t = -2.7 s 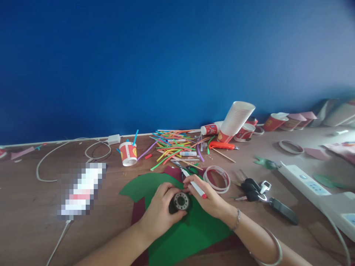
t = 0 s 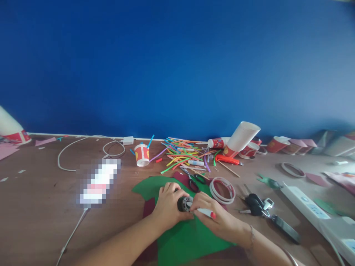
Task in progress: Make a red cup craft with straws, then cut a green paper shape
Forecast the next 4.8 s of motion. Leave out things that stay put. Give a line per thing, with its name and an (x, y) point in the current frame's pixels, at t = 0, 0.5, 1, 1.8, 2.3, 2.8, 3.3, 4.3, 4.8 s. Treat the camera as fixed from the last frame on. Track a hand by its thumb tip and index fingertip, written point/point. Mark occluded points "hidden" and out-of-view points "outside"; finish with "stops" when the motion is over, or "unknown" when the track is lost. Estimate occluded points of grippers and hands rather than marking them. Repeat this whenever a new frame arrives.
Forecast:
white marker with red end: (204, 211) (209, 181) (190, 205) (192, 187) (193, 198) (188, 188) (186, 193) (187, 192) (188, 190)
small clear tape roll: (186, 203) (187, 201) (160, 170) (158, 166) stops
left hand: (195, 218)/(189, 198) (190, 211)/(186, 196) (161, 174)/(162, 160) (167, 185)/(174, 179) (166, 186)/(175, 183) (161, 178)/(168, 176) stops
right hand: (196, 210)/(194, 217) (207, 180)/(199, 180) (191, 225)/(183, 205) (191, 180)/(182, 184) (182, 194)/(186, 199) (178, 184)/(182, 189) (176, 190)/(181, 194) (178, 189)/(182, 193) (179, 187)/(183, 192)

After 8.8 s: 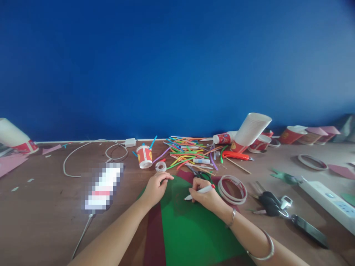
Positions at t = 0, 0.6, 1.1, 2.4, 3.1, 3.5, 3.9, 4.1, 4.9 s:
right hand: (190, 190)/(194, 193) (190, 188)/(194, 192) (193, 190)/(198, 193) (184, 189)/(186, 193) (184, 193)/(188, 198) stops

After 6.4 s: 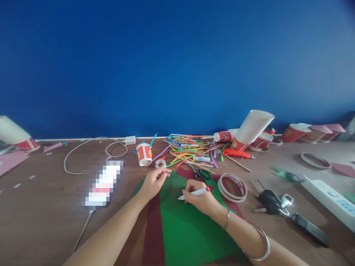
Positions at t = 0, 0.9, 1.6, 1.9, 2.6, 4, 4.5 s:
left hand: (167, 173)/(171, 172) (167, 174)/(171, 173) (167, 174)/(171, 172) (168, 175)/(165, 175) (168, 175)/(159, 180) stops

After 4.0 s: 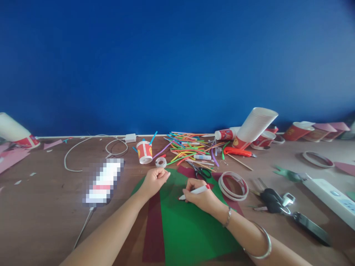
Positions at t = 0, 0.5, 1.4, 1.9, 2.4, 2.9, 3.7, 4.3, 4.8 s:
white marker with red end: (195, 192) (195, 192) (195, 191) (194, 191) (195, 191) (199, 183) (195, 185) stops
right hand: (183, 191)/(188, 195) (184, 190)/(189, 195) (184, 190)/(189, 195) (183, 189)/(188, 194) (185, 189)/(189, 194) (186, 180)/(191, 183) (185, 184)/(189, 189) stops

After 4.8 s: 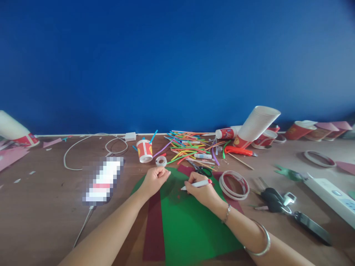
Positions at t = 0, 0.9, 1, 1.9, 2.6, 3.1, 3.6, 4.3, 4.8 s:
left hand: (170, 173)/(158, 178) (170, 172)/(158, 177) (170, 173)/(158, 178) (170, 172)/(158, 178) (170, 173)/(158, 178) (165, 164)/(165, 180) (157, 159)/(158, 176) (157, 159)/(156, 176) (160, 166)/(164, 166)
right hand: (186, 183)/(191, 189) (186, 183)/(190, 189) (185, 183)/(190, 189) (185, 184)/(190, 188) (186, 183)/(190, 189) (180, 183)/(184, 186) (180, 185)/(184, 190) stops

